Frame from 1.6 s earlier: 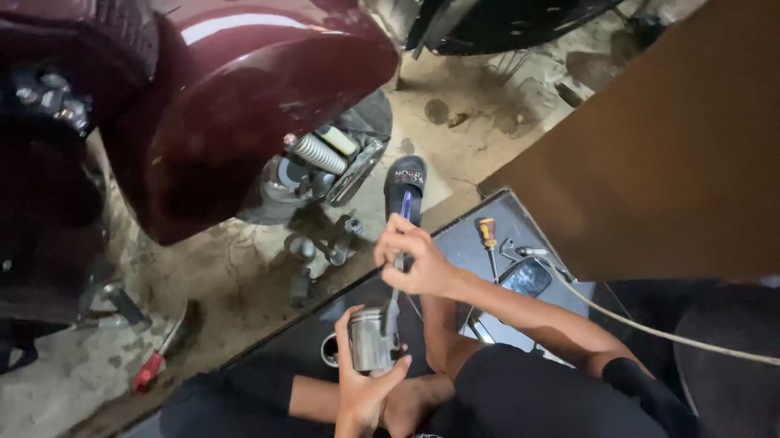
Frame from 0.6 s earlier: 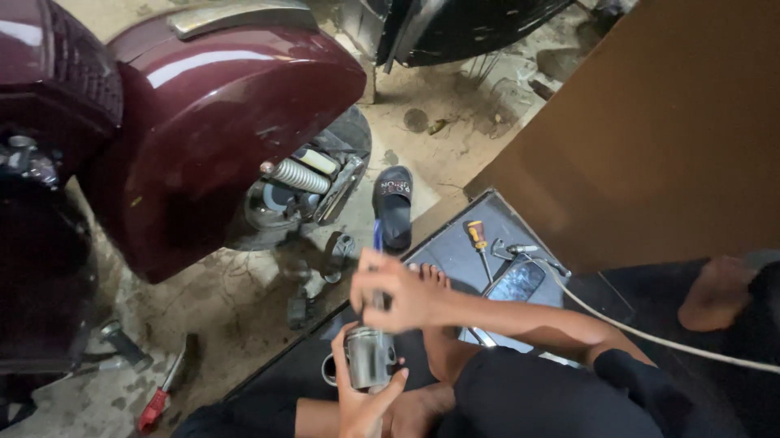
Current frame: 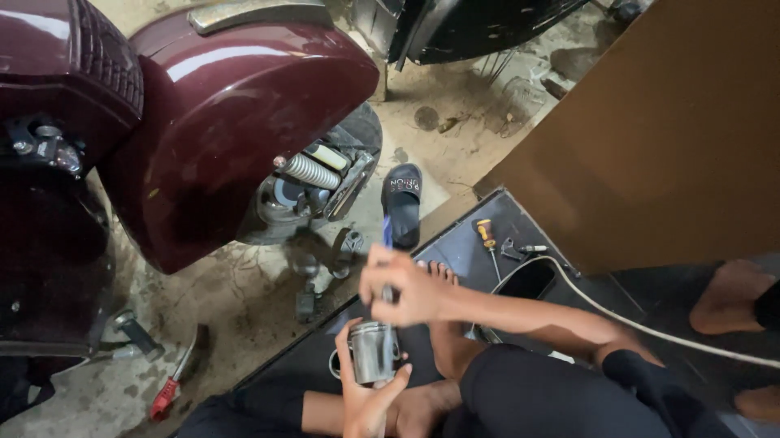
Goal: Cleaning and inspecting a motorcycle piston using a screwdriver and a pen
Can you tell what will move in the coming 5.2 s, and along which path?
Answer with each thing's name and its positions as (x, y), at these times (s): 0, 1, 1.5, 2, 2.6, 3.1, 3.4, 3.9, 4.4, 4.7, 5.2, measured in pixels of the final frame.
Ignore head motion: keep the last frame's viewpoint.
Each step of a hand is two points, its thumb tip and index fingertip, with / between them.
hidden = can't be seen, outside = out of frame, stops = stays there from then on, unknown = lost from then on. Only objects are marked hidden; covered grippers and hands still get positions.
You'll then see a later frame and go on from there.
blue pen and screwdriver bunch: (386, 290) (385, 293) (386, 297) (391, 273) (395, 264) (389, 292) (385, 302) (387, 284) (390, 280) (389, 281) (386, 302)
right hand: (373, 298)/(369, 303) (373, 305)/(369, 305) (373, 309)/(369, 311) (378, 279)/(374, 279) (383, 268)/(379, 268) (379, 302)/(374, 303) (375, 311)/(373, 312) (374, 289)/(369, 290) (377, 284)/(372, 287) (377, 286)/(374, 290) (368, 308)/(369, 314)

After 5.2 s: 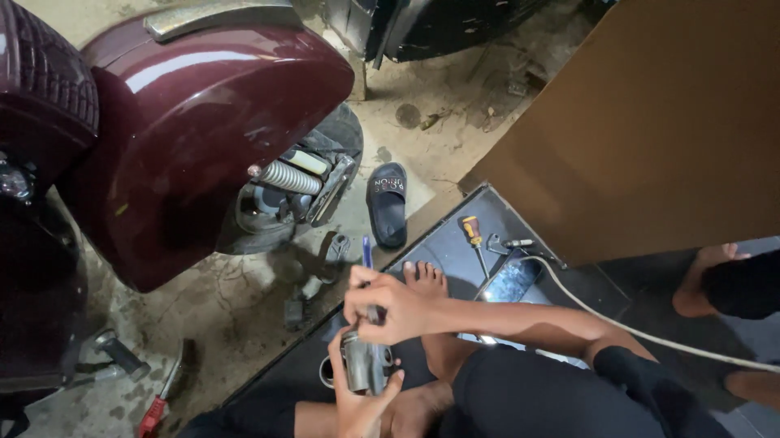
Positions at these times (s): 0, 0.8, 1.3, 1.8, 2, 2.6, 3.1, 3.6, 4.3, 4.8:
blue pen and screwdriver bunch: (372, 310) (378, 292) (382, 286) (378, 289) (375, 311) (375, 307) (380, 280) (378, 293) (380, 281) (375, 314)
left hand: (400, 370)/(353, 329) (390, 360)/(344, 331) (391, 357)/(346, 328) (395, 365)/(348, 330) (396, 365)/(349, 330) (396, 362)/(349, 328) (396, 364)/(352, 331) (392, 367)/(346, 333) (400, 369)/(357, 332) (399, 368)/(352, 332)
right hand: (353, 318)/(354, 324) (364, 298)/(364, 303) (367, 290)/(367, 293) (365, 290)/(362, 294) (361, 315)/(359, 321) (358, 312)/(356, 317) (367, 280)/(362, 285) (363, 299)/(361, 300) (365, 281)/(364, 285) (361, 323)/(359, 321)

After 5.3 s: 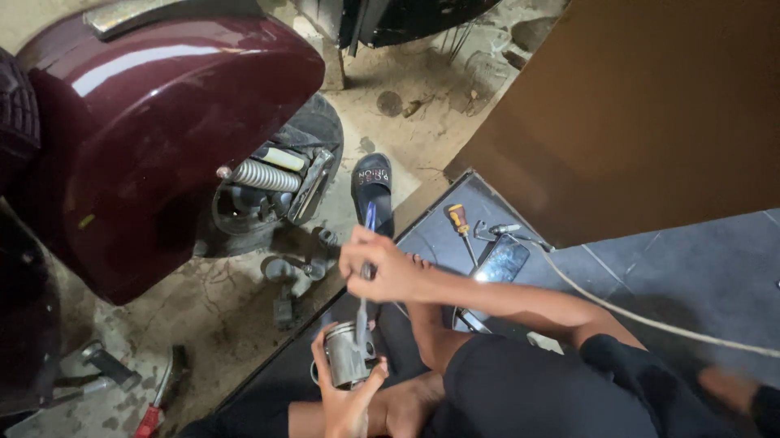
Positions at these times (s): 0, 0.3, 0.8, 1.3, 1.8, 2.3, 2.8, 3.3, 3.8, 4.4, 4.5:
blue pen and screwdriver bunch: (366, 273) (366, 273) (361, 300) (362, 290) (361, 282) (356, 308) (359, 277) (358, 306) (357, 295) (358, 280) (357, 306)
right hand: (350, 274)/(348, 276) (352, 276)/(349, 278) (349, 309)/(347, 312) (348, 297)/(347, 300) (346, 281)/(344, 288) (341, 312)/(340, 317) (340, 279)/(341, 281) (345, 313)/(342, 315) (342, 301)/(338, 303) (344, 290)/(340, 293) (343, 314)/(340, 318)

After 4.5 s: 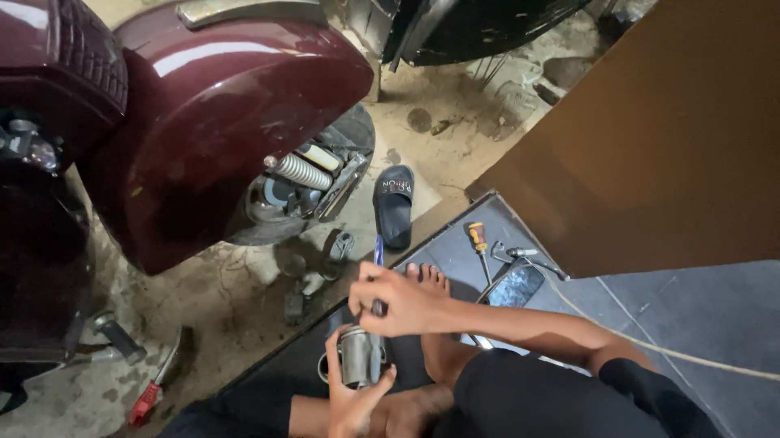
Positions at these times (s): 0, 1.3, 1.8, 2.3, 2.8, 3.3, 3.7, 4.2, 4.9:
blue pen and screwdriver bunch: (378, 307) (378, 289) (380, 288) (384, 278) (378, 311) (386, 281) (382, 308) (382, 276) (380, 295)
right hand: (363, 313)/(361, 316) (365, 289)/(362, 295) (364, 290)/(363, 296) (369, 279)/(367, 281) (362, 315)/(366, 322) (370, 285)/(375, 288) (369, 315)/(366, 319) (366, 274)/(367, 278) (366, 304)/(364, 305)

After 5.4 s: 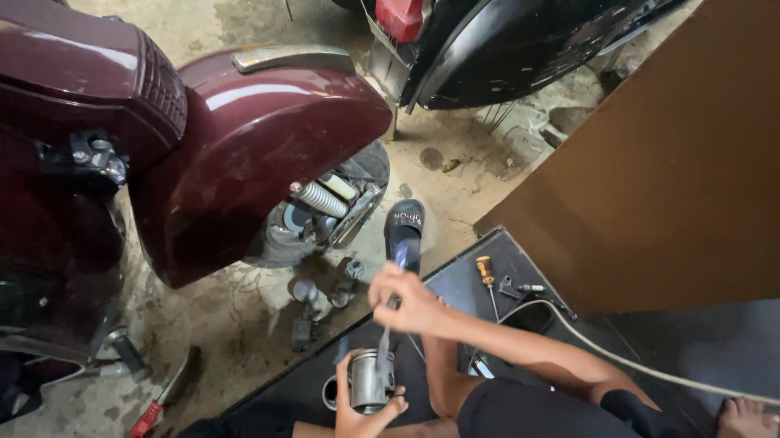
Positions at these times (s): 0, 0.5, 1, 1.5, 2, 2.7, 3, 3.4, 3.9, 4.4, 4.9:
blue pen and screwdriver bunch: (391, 304) (388, 330) (396, 304) (385, 339) (390, 319) (383, 337) (387, 335) (392, 324) (400, 310) (397, 305) (395, 329)
right hand: (379, 305)/(374, 306) (377, 342)/(374, 343) (384, 301)/(387, 305) (375, 342)/(374, 347) (380, 326)/(377, 326) (371, 341)/(370, 346) (378, 333)/(376, 337) (379, 331)/(378, 332) (390, 310)/(390, 313) (386, 303)/(384, 307) (384, 335)/(380, 337)

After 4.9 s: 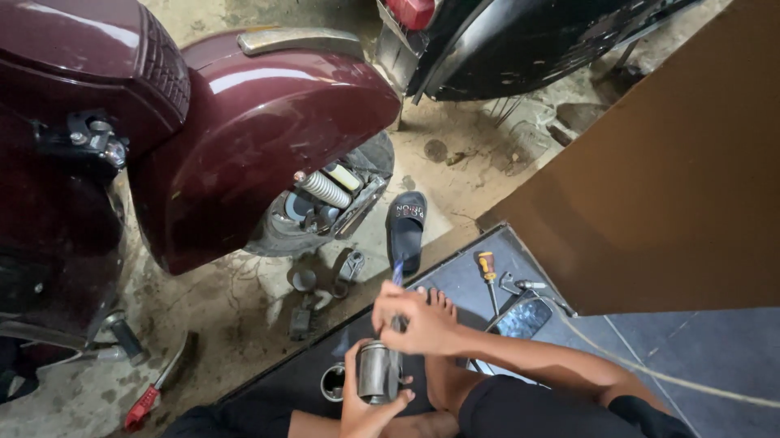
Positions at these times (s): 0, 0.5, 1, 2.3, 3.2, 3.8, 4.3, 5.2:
blue pen and screwdriver bunch: (396, 324) (401, 294) (392, 328) (393, 314) (390, 319) (386, 318) (390, 315) (395, 304)
left hand: (410, 389)/(374, 343) (410, 394)/(376, 348) (410, 392)/(372, 345) (406, 391)/(367, 346) (402, 386)/(362, 343) (395, 387)/(356, 345) stops
right hand: (385, 329)/(381, 332) (390, 291)/(387, 292) (379, 331)/(375, 337) (380, 318)/(377, 321) (378, 327)/(376, 330) (371, 325)/(371, 326) (378, 317)/(376, 319) (383, 299)/(381, 300)

